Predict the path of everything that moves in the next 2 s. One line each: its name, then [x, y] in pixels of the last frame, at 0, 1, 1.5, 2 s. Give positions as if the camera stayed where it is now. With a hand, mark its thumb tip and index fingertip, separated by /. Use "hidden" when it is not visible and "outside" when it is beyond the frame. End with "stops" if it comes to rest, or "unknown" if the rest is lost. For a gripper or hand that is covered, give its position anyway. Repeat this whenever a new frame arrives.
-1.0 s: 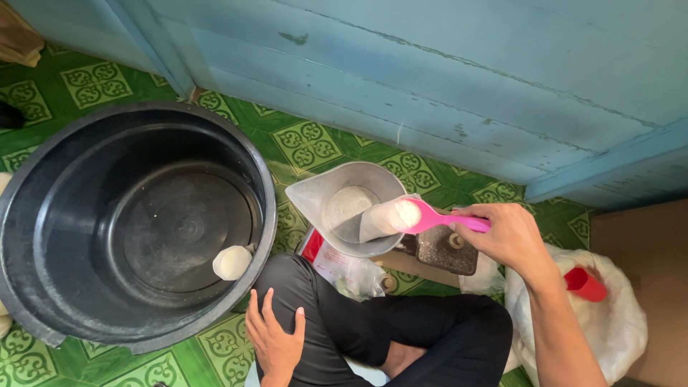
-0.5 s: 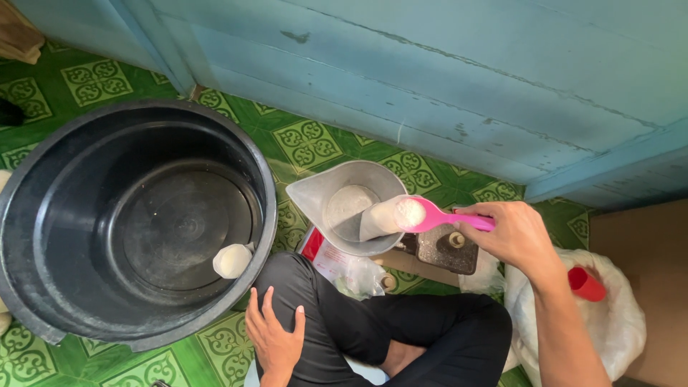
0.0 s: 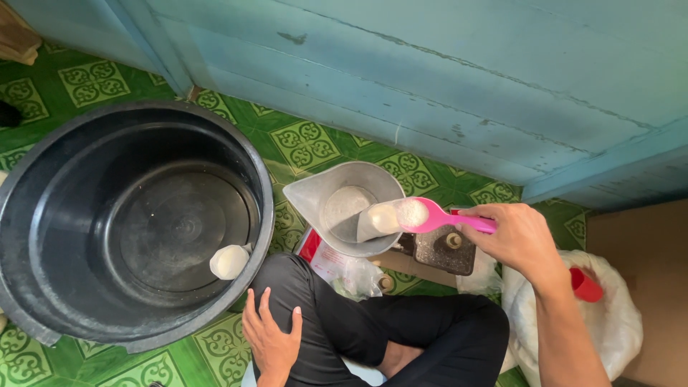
pink plastic spoon: [446, 218] [450, 219] [436, 216] [425, 214]
right hand: [466, 229]/[471, 215] [470, 230]/[474, 215] [454, 227]/[456, 211] [441, 224]/[445, 208]

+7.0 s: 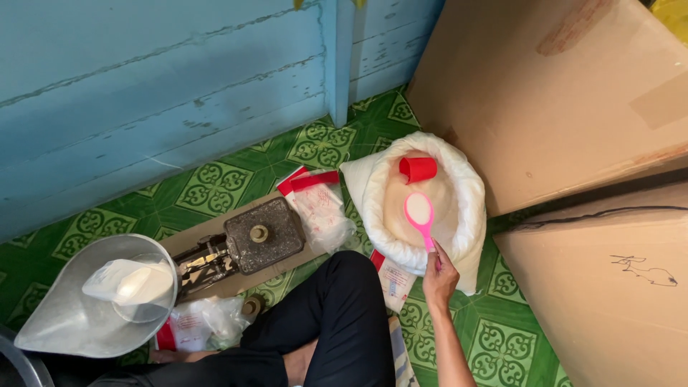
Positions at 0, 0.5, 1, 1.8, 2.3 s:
pink plastic spoon: [424, 227] [418, 221] [343, 207] [157, 265] [122, 276]
right hand: [432, 253]/[432, 241] [432, 247]/[430, 235] [367, 230]/[370, 210] [181, 268]/[178, 245] [139, 277]/[141, 254]

